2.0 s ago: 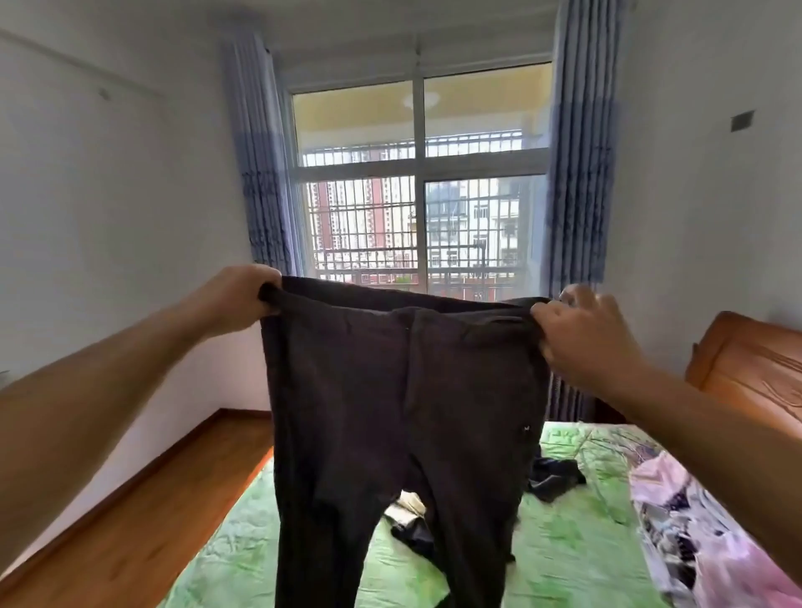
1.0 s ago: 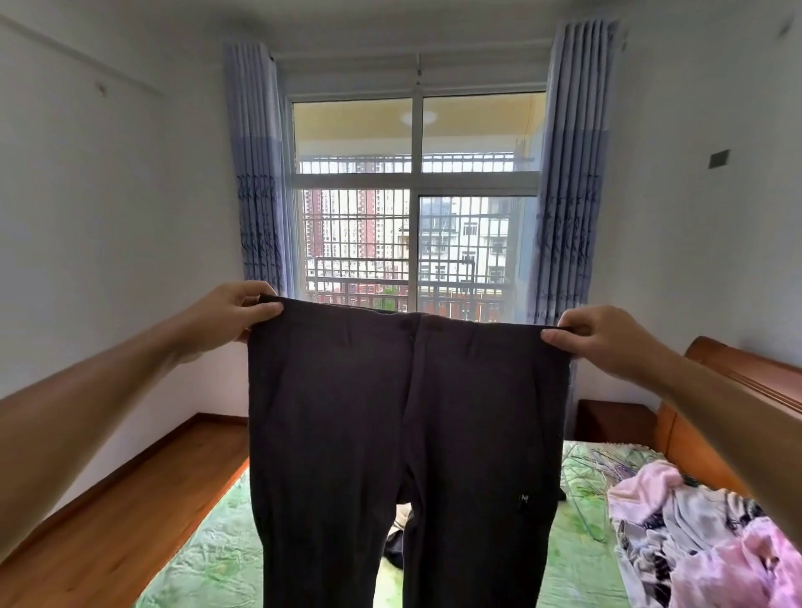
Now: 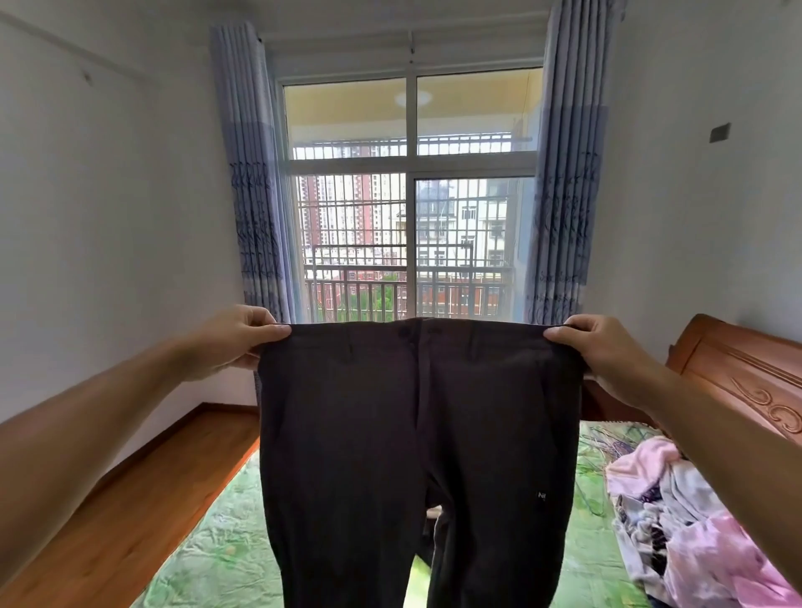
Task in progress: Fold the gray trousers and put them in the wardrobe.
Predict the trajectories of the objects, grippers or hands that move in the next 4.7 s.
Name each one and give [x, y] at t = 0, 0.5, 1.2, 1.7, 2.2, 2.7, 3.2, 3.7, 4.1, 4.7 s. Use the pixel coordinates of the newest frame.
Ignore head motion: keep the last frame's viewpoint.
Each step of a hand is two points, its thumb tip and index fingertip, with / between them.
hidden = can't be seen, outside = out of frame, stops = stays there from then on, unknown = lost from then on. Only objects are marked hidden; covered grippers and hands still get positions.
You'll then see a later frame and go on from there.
gray trousers: [417, 464] [441, 485] [423, 484] [435, 469] [425, 456] [390, 406] [377, 428] [385, 440] [402, 460] [418, 467]
left hand: [287, 332]/[281, 344] [409, 350]/[406, 342] [393, 345]/[401, 314] [356, 326]/[376, 305] [429, 304]/[420, 297] [377, 212]/[371, 210] [308, 245]/[314, 239] [319, 274]/[327, 274] [385, 330]/[386, 313] [364, 324]/[372, 294]
right hand: [541, 334]/[549, 344] [485, 369]/[454, 361] [506, 380]/[510, 377] [487, 327]/[488, 308] [453, 341]/[457, 305] [474, 384]/[452, 420] [454, 391]/[427, 406] [470, 430]/[473, 425] [424, 359]/[421, 347] [440, 324]/[431, 312]

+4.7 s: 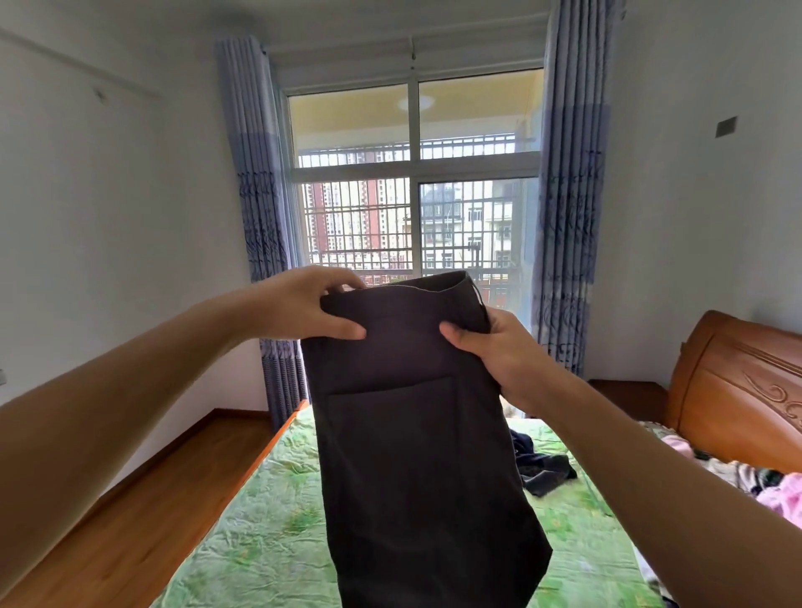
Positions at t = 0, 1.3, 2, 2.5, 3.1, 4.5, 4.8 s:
gray trousers: [420, 464] [456, 474] [462, 554] outside outside outside outside
left hand: [366, 327]/[373, 298] [356, 319]/[361, 304] [388, 384]/[389, 379] outside [420, 581]/[411, 543] outside outside
right hand: [438, 325]/[430, 314] [481, 310]/[476, 294] [514, 398]/[508, 367] outside [470, 589]/[485, 553] outside outside

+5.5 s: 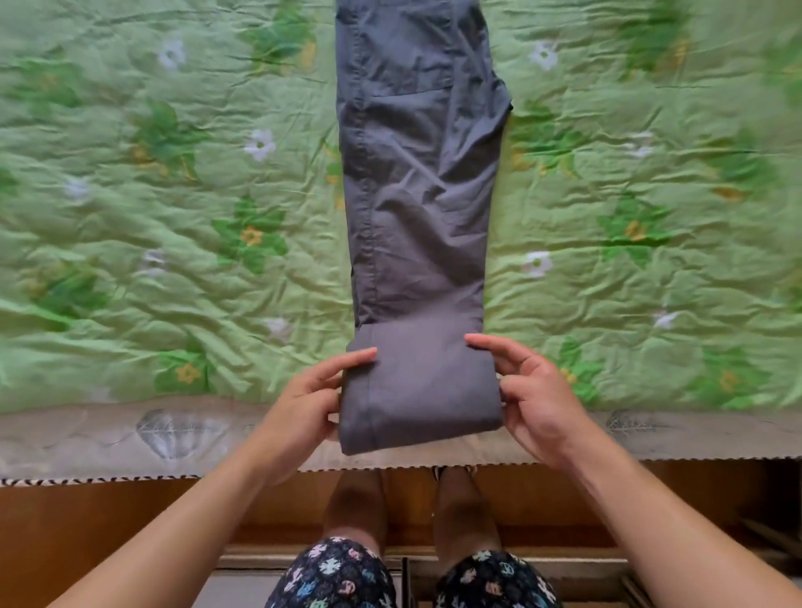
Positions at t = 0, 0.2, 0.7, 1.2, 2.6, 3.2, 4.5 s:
gray trousers: [420, 219] [417, 191] [410, 126] [418, 160] [419, 150] [421, 131] [428, 157]
left hand: [340, 404]/[375, 351] [344, 360]/[376, 328] [359, 188]/[383, 193] [377, 300]/[381, 290] [392, 118]/[383, 74] [394, 46]/[381, 3] [423, 155]/[419, 116]
right hand: [489, 401]/[461, 347] [476, 364]/[450, 334] [463, 183]/[458, 219] [454, 294]/[449, 296] [413, 115]/[422, 67] [410, 45]/[427, 2] [526, 118]/[528, 109]

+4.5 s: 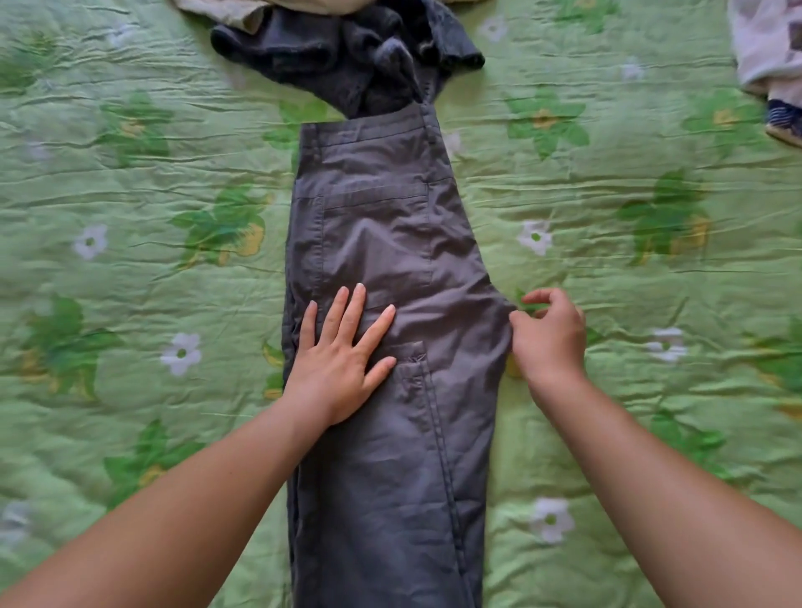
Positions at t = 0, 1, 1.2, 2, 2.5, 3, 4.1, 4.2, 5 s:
gray trousers: [399, 357] [382, 375] [385, 373] [381, 368] [372, 351] [383, 345] [392, 446] [391, 429] [380, 354]
left hand: [392, 356]/[387, 304] [324, 406]/[299, 374] [327, 422]/[327, 421] [336, 401]/[332, 377] [296, 259]/[305, 248] [326, 513]/[343, 493] [319, 392]/[325, 379] [320, 362]/[321, 351] [331, 256]/[303, 206]
right hand: [520, 313]/[522, 303] [408, 383]/[397, 379] [416, 390]/[401, 379] [418, 393]/[395, 367] [401, 235]/[380, 235] [430, 486]/[427, 480] [414, 403]/[417, 394] [411, 363]/[413, 361] [380, 270]/[388, 219]

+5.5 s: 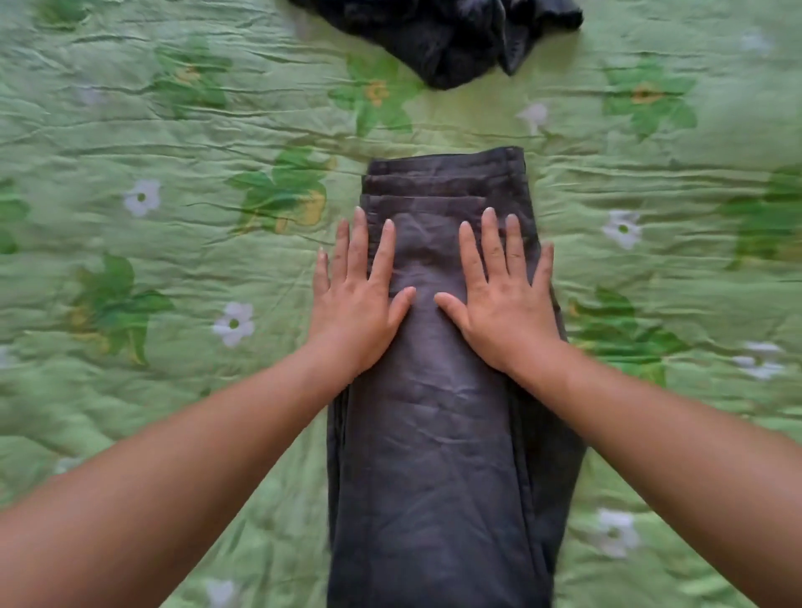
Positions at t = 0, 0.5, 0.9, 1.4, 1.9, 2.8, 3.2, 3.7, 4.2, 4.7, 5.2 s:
gray trousers: [445, 382] [448, 372] [449, 373] [451, 401] [449, 401] [451, 296] [445, 367] [447, 330] [438, 345] [437, 348] [437, 400]
left hand: [411, 288]/[387, 226] [387, 443]/[373, 381] [405, 548]/[392, 481] [313, 538]/[375, 479] [332, 512]/[357, 480] [357, 342]/[365, 320] [357, 438]/[372, 418] [347, 312]/[358, 293] [389, 406]/[379, 342] [415, 275]/[402, 217] [406, 316]/[389, 264]
right hand: [437, 293]/[467, 229] [461, 434]/[485, 365] [457, 552]/[469, 477] [553, 568]/[503, 488] [548, 522]/[525, 516] [522, 352]/[510, 330] [511, 439]/[490, 433] [516, 298]/[503, 298] [475, 398]/[494, 326] [432, 275]/[447, 214] [439, 318]/[460, 260]

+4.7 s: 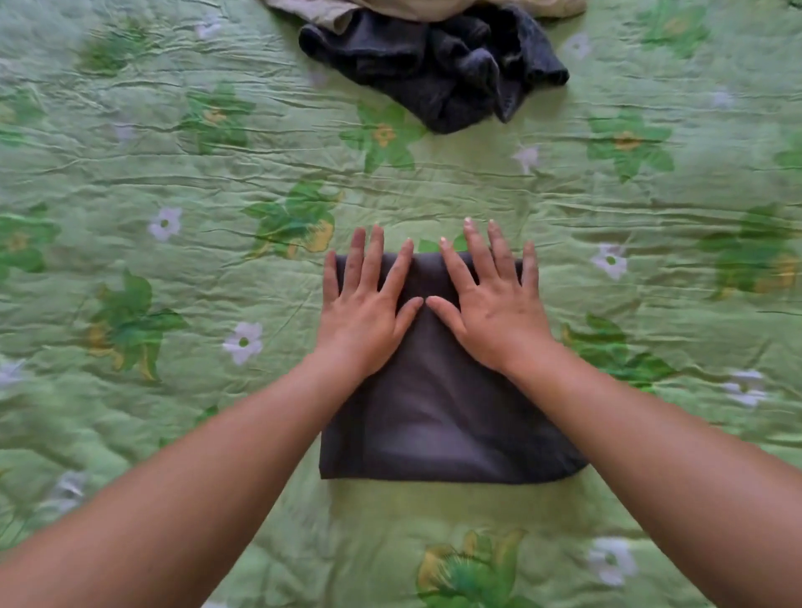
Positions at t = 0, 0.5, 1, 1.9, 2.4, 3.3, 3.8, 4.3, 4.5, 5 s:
gray trousers: [436, 370] [436, 420] [459, 532] [431, 435] [433, 434] [438, 443] hidden hidden hidden hidden
left hand: [416, 300]/[405, 245] [407, 338]/[392, 289] [365, 433]/[377, 414] [403, 467]/[393, 404] [395, 404]/[383, 347] [367, 477]/[375, 397] unknown
right hand: [432, 299]/[447, 244] [439, 341]/[458, 287] [551, 434]/[551, 425] [435, 469]/[452, 395] [431, 403]/[443, 338] [497, 476]/[491, 395] unknown

